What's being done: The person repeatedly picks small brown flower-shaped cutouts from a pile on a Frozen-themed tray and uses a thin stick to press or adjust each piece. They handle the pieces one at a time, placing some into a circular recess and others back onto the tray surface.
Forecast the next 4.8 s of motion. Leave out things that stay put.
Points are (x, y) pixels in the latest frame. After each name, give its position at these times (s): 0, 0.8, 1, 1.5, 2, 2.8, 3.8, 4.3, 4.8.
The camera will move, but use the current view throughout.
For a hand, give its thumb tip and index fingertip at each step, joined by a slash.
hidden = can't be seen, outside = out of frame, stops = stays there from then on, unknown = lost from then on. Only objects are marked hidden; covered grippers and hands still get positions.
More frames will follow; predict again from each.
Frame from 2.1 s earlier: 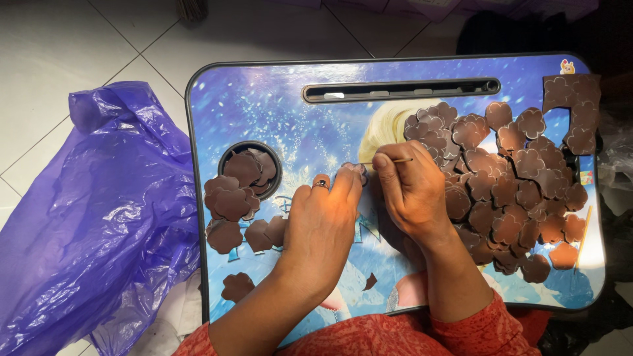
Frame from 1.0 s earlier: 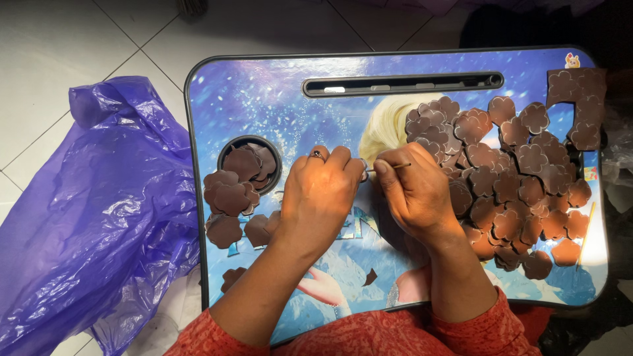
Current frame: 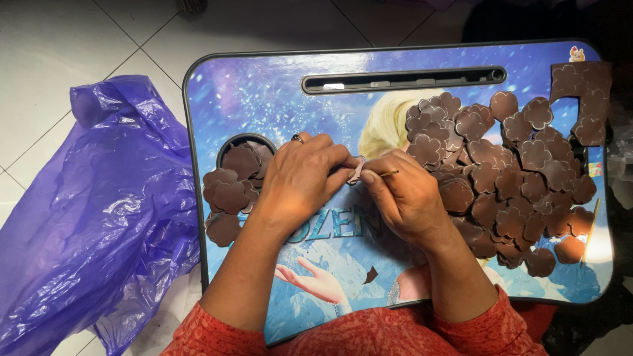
thin stick: (384, 174) (376, 179) (376, 179) (379, 179) (380, 181) (399, 173) (394, 158) (393, 159) (391, 166)
left hand: (351, 172)/(349, 163) (344, 169)/(348, 161) (345, 170)/(344, 162) (348, 169)/(351, 162) (351, 175)/(350, 164) (347, 208)/(349, 203) (345, 213)/(355, 164) (350, 214)/(354, 163) (345, 207)/(354, 163)
right hand: (364, 173)/(367, 172) (355, 176)/(358, 172) (355, 176)/(357, 170) (358, 178)/(361, 176) (360, 181)/(364, 179) (381, 163)/(380, 165) (383, 151)/(383, 157) (382, 152)/(383, 154) (379, 158)/(380, 161)

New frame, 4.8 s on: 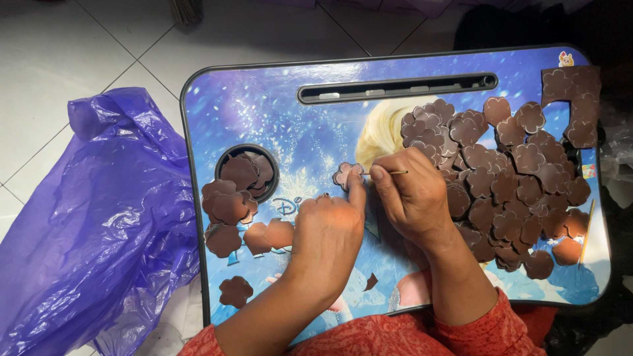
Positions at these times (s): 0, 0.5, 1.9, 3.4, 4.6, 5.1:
thin stick: (388, 173) (424, 151) hidden hidden (378, 150) (394, 150)
pinkish-brown flower template: (348, 175) (340, 168) (391, 170) (387, 150) (357, 171) (359, 169)
brown flower cutout: (348, 177) (349, 181) (393, 174) hidden hidden hidden
left hand: (344, 214)/(351, 170) (347, 167)/(332, 157) (383, 164)/(379, 151) (361, 184)/(347, 151) (341, 173)/(340, 155) (348, 172)/(342, 164)
right hand: (375, 165)/(377, 169) (415, 149)/(399, 150) (404, 169)/(402, 148) (400, 135)/(389, 139) (366, 162)/(359, 152) (377, 167)/(373, 161)

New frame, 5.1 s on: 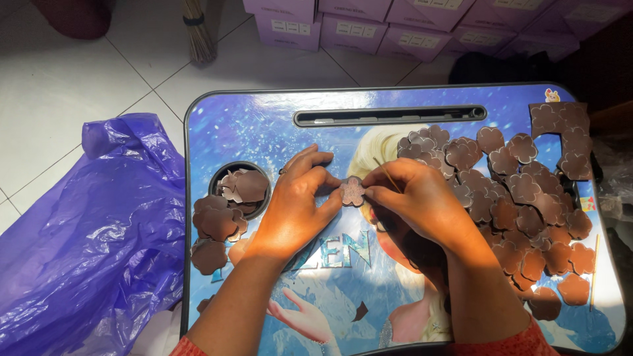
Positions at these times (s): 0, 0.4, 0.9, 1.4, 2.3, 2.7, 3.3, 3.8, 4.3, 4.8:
thin stick: (387, 174) (385, 173) (387, 172) (388, 170) (384, 174) (404, 171) (371, 192) (370, 186) (380, 179) (385, 175)
left hand: (340, 194)/(335, 186) (338, 193)/(336, 187) (338, 192)/(335, 185) (337, 193)/(335, 186) (356, 224)/(352, 190) (367, 242)/(350, 196) (361, 240)/(344, 238) (362, 239)/(345, 237) (369, 239)/(348, 223) (368, 234)/(351, 197)
right hand: (369, 190)/(366, 185) (366, 192)/(365, 186) (369, 190)/(369, 184) (367, 189)/(368, 187) (367, 191)/(367, 192) (387, 173)/(372, 172) (352, 195)/(350, 188) (351, 186)/(352, 185) (360, 179)/(362, 179) (367, 173)/(367, 175)

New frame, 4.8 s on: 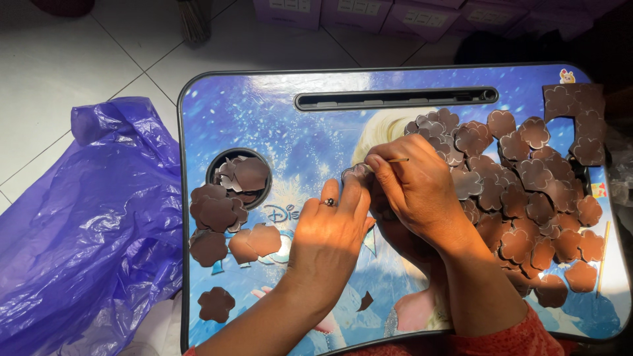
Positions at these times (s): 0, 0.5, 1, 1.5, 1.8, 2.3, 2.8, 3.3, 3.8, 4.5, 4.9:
thin stick: (393, 161) (393, 164) (394, 164) (397, 161) (397, 161) (394, 164) (390, 169) (383, 174) (379, 178) (376, 183) (391, 175)
left hand: (373, 222)/(355, 185) (371, 221)/(356, 174) (369, 224)/(358, 174) (369, 226)/(357, 180) (372, 226)/(362, 176) (357, 195)/(364, 177) (355, 191)/(362, 177) (355, 189)/(358, 174) (352, 188)/(360, 171) (352, 184)/(355, 173) (371, 231)/(350, 219)
right hand: (373, 160)/(373, 161) (375, 164)/(377, 163) (378, 166)/(378, 165) (378, 161)/(380, 160) (380, 164)/(381, 165) (379, 169)/(384, 168) (373, 174)/(378, 176) (366, 182)/(372, 182) (362, 185)/(372, 184) (357, 190)/(365, 186) (369, 175)/(369, 178)

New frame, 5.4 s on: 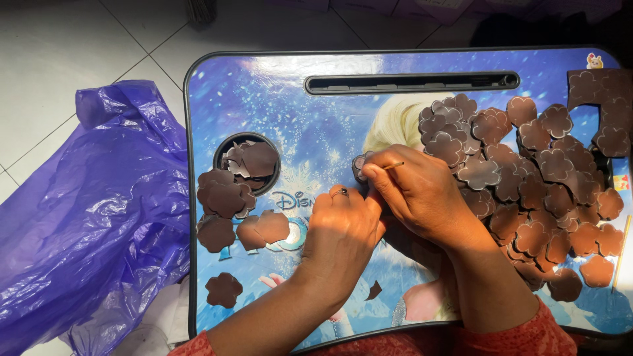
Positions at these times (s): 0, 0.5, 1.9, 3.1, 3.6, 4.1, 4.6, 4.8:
thin stick: (391, 166) (397, 164) (397, 145) (386, 161) (413, 146) (384, 161) (392, 155) (391, 157)
pinkish-brown flower template: (362, 167) (362, 167) (349, 145) (370, 165) (392, 152) (364, 171) stops
brown flower cutout: (360, 169) (360, 169) (369, 175) hidden (239, 156) stops
left hand: (377, 220)/(356, 217) (381, 216)/(364, 197) (345, 147)/(337, 136) (267, 160)/(255, 145) (334, 162)/(326, 138) (355, 193)/(347, 161) (349, 188)/(347, 165) (343, 179)/(344, 165)
right hand: (368, 168)/(369, 167) (378, 160)/(375, 156) (378, 173)/(388, 142) (374, 169)/(377, 157) (401, 150)/(405, 142) (380, 167)/(379, 157) stops

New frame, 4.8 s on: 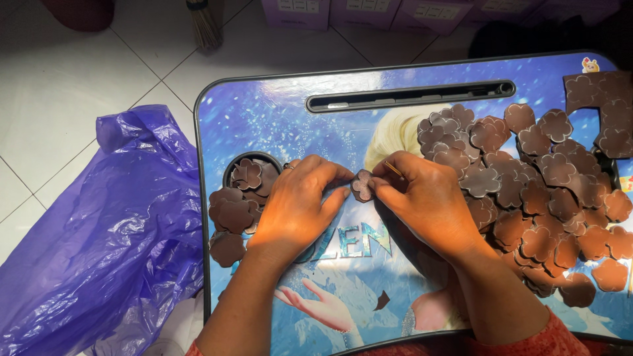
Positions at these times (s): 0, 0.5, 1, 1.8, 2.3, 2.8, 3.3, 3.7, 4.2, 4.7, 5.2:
thin stick: (392, 168) (390, 174) (414, 160) (396, 178) (395, 180) (395, 181) (395, 181) (393, 184) (393, 187) (393, 191) (387, 196)
left hand: (346, 192)/(347, 178) (343, 181)/(342, 176) (350, 186)/(346, 181) (349, 185)/(347, 181) (349, 184)/(346, 180) (350, 189)/(347, 180) (351, 190)/(346, 181) (352, 191)/(347, 181) (368, 227)/(362, 189) (370, 238)/(353, 225) (365, 239)/(349, 242)
right hand: (378, 182)/(380, 170) (375, 182)/(379, 173) (401, 178)/(399, 164) (382, 192)/(382, 177) (381, 194)/(382, 178) (381, 194)/(382, 178) (381, 195)/(381, 177) (380, 196)/(380, 178) (429, 150)/(411, 151) (371, 192)/(370, 192) (367, 198)/(369, 194)

